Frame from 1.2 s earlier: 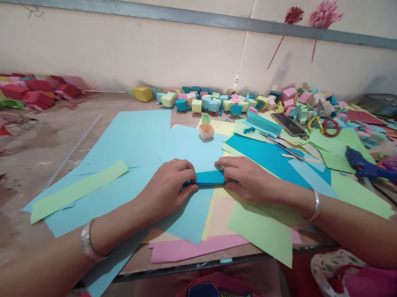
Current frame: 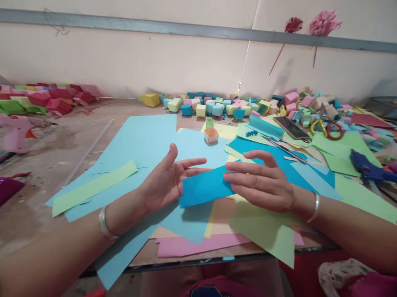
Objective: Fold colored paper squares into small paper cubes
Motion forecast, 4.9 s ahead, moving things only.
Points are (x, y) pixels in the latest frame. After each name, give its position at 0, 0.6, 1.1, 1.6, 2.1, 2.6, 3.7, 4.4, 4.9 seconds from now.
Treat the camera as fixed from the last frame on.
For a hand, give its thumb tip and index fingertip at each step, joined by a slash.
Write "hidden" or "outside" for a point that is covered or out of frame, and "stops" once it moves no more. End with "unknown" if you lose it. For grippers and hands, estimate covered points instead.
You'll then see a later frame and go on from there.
left hand: (179, 144)/(206, 162) (202, 181)/(209, 182) (202, 181)/(205, 180) (203, 184)/(207, 186) (197, 178)/(202, 182) (198, 183)/(202, 188) (203, 189)/(209, 187) (204, 189)/(214, 184) (171, 195)/(175, 206)
right hand: (240, 188)/(238, 197) (226, 179)/(228, 180) (227, 173)/(229, 173) (225, 174)/(226, 166) (229, 170)/(224, 172) (232, 178)/(229, 183) (221, 184)/(224, 186) (233, 183)/(236, 191) (225, 186)/(230, 192)

